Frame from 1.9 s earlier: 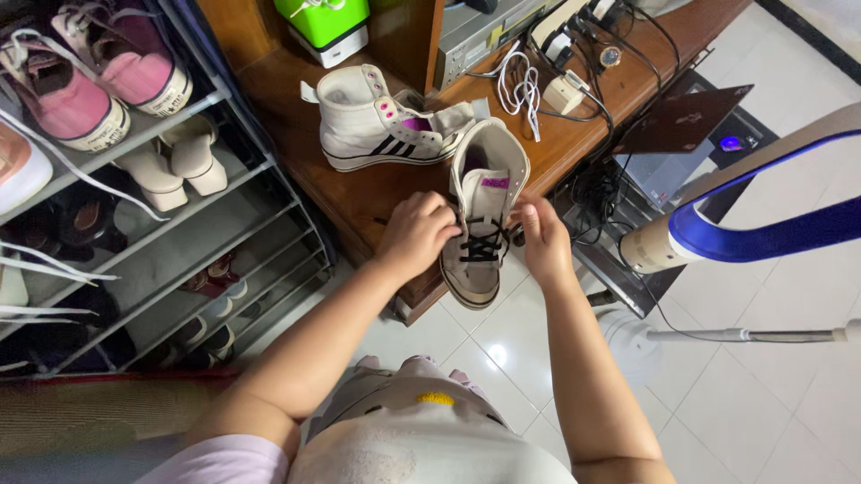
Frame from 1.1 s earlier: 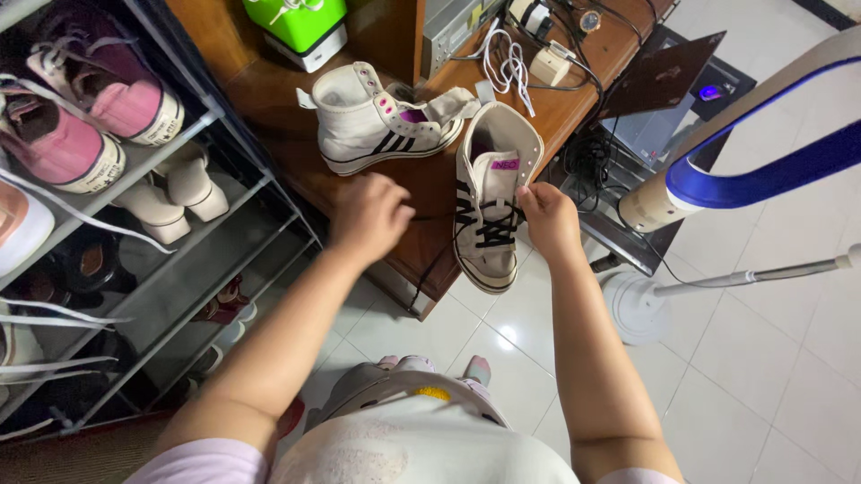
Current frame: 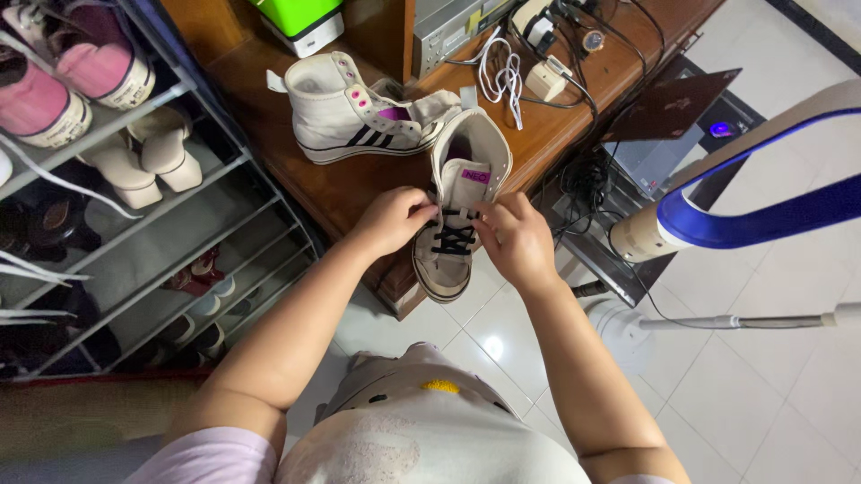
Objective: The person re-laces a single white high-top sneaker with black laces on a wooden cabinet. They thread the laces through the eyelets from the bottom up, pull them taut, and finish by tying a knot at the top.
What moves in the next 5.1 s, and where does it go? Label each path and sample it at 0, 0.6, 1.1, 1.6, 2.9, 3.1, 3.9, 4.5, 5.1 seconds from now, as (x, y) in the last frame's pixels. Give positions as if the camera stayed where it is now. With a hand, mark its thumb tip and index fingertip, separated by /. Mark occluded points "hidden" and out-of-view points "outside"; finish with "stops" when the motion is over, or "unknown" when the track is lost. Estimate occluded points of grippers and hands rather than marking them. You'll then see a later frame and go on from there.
white high-top sneaker with black laces: (460, 206) (454, 207) (459, 207) (447, 204) (446, 204) (442, 204) (444, 201) (442, 197) (437, 187)
black shoelace: (455, 235) (448, 239) (451, 239) (436, 233) (428, 235) (404, 222) (400, 241) (344, 208) (385, 227)
left hand: (437, 210)/(428, 211) (420, 216)/(412, 217) (427, 224)/(418, 218) (412, 210)/(404, 207) (409, 216)/(405, 207) (405, 209)/(400, 199) (386, 253)/(379, 250) (189, 110)/(242, 116) (316, 210)/(385, 217)
right hand: (476, 227)/(479, 210) (467, 229)/(470, 220) (469, 233)/(471, 221) (450, 228)/(459, 208) (446, 228)/(441, 222) (397, 253)/(406, 236) (400, 252)/(402, 239) (392, 233)/(396, 226) (375, 242)/(377, 237)

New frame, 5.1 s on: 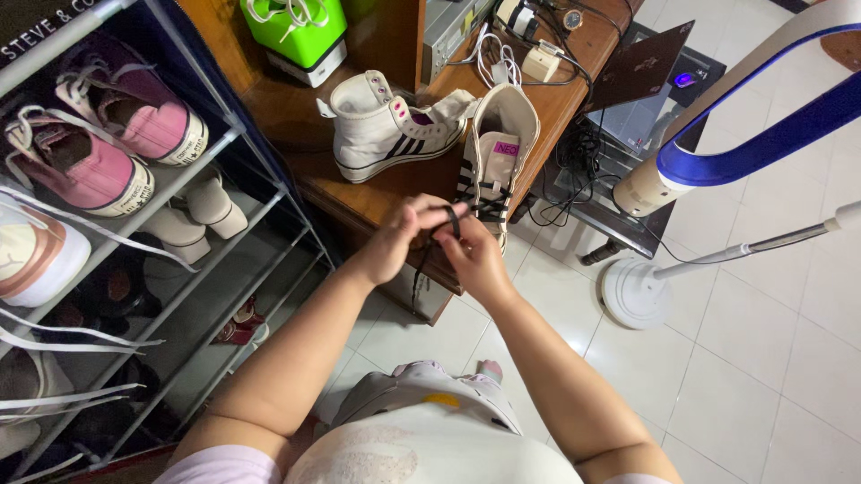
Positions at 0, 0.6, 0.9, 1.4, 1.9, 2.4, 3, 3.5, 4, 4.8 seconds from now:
black shoelace: (457, 219) (472, 220) (487, 214) (497, 201) (495, 207) (483, 209) (484, 213) (484, 210) (486, 202) (495, 194)
left hand: (409, 213)/(457, 209) (449, 249)/(432, 245) (494, 239)/(492, 238) (490, 211)/(490, 206) (482, 196)/(475, 196) (476, 199)/(468, 202) (476, 196)/(469, 199) (479, 191)/(473, 195) (479, 190)/(472, 195) (490, 185)/(490, 177)
right hand: (443, 239)/(441, 235) (485, 243)/(465, 228) (501, 244)/(508, 219) (524, 202)/(513, 188) (509, 196)/(505, 188) (495, 200)/(497, 194) (498, 203)/(503, 198) (494, 195)/(499, 194) (493, 192)/(498, 180) (497, 177)/(500, 172)

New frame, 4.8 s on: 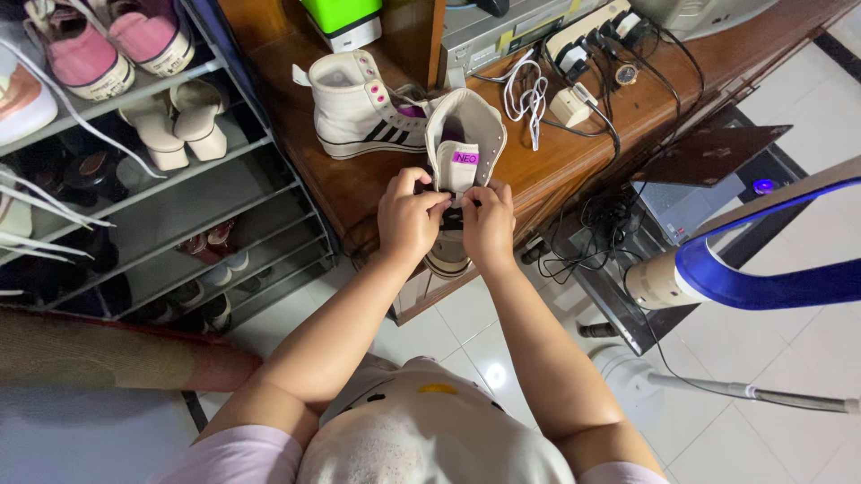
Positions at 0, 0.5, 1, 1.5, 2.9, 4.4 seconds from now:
white high-top sneaker with black laces: (457, 181) (465, 180) (462, 179) (447, 177) (435, 175) (432, 174)
black shoelace: (452, 215) (461, 217) (452, 216) (430, 212) (424, 206) (420, 209)
left hand: (447, 205)/(448, 196) (451, 209)/(459, 200) (444, 201)/(444, 198) (433, 178)/(437, 164) (424, 186)/(424, 184) (420, 183)/(424, 178)
right hand: (465, 201)/(470, 198) (469, 204)/(476, 199) (465, 206)/(469, 196) (444, 203)/(446, 191) (437, 197)/(443, 189) (430, 202)/(440, 188)

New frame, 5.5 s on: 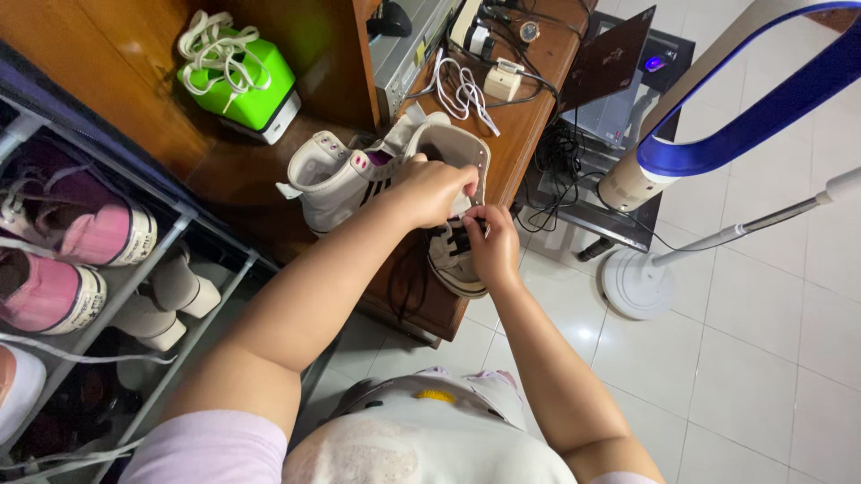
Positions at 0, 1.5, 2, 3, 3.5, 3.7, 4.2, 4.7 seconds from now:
white high-top sneaker with black laces: (455, 204) (479, 185) (468, 191) (454, 196) (454, 193) (451, 193) (448, 194) (458, 195)
black shoelace: (459, 235) (498, 213) (473, 222) (465, 231) (460, 228) (460, 225) (459, 215) (453, 232)
left hand: (451, 213)/(467, 191) (503, 192)/(499, 186) (473, 197)/(473, 205) (468, 200)/(464, 206) (465, 201)/(463, 198) (466, 204)/(464, 197) (445, 207)/(458, 191) (440, 183)/(454, 165)
right hand: (466, 220)/(471, 216) (505, 191)/(505, 181) (492, 188)/(482, 189) (478, 214)/(474, 207) (476, 210)/(470, 206) (474, 211)/(466, 207) (496, 173)/(493, 171) (486, 204)/(485, 195)

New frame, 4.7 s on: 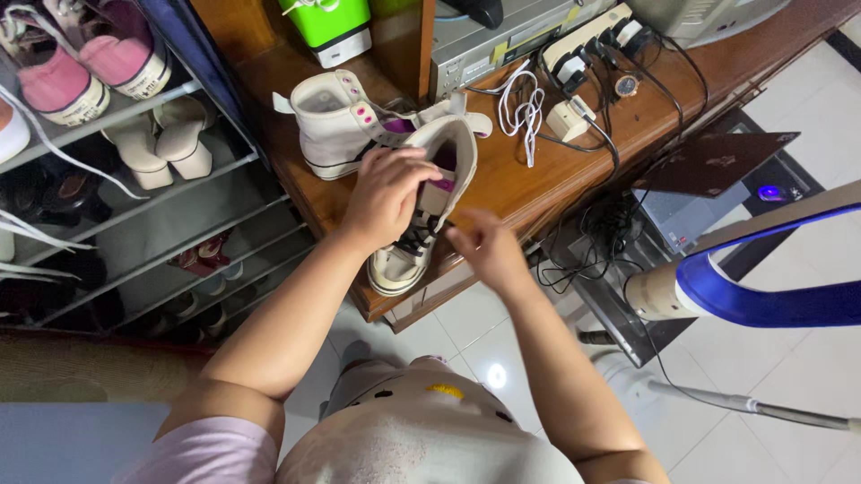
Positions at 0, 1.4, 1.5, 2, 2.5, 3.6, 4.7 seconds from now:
left hand: (415, 185)/(433, 175) (399, 226)/(396, 218) (401, 226)/(396, 219) (399, 228)/(393, 218) (402, 221)/(392, 211) (404, 201)/(404, 196) (402, 219)/(403, 211)
right hand: (460, 230)/(467, 223) (430, 246)/(437, 236) (437, 246)/(443, 243) (424, 242)/(432, 236) (437, 226)/(433, 246) (415, 228)/(421, 189) (413, 224)/(409, 154)

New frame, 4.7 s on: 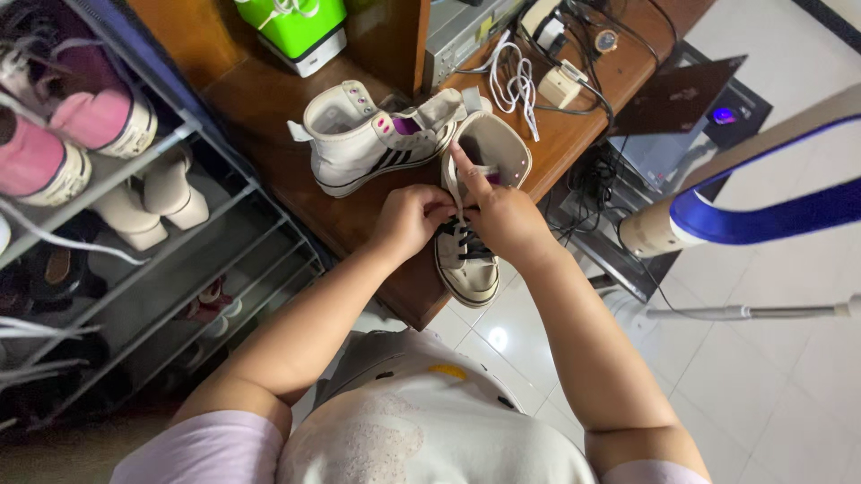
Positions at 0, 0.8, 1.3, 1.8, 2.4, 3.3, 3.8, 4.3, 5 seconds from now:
black shoelace: (470, 241) (480, 233) (476, 233) (471, 234) (459, 231) (462, 230) (456, 232) (476, 225) (487, 232)
left hand: (452, 212)/(450, 205) (408, 199)/(404, 197) (454, 206)/(445, 193) (449, 211)/(446, 207) (431, 220)/(412, 212) (401, 201)/(397, 215) (430, 216)/(431, 206) (452, 225)/(442, 224) (513, 235)/(509, 232)
right hand: (469, 216)/(458, 146) (541, 192)/(515, 170) (528, 207)/(505, 187) (482, 217)/(485, 206) (485, 214)/(497, 189) (541, 263)/(531, 269) (548, 267)/(548, 264) (576, 254)/(572, 257) (520, 238)/(518, 231)

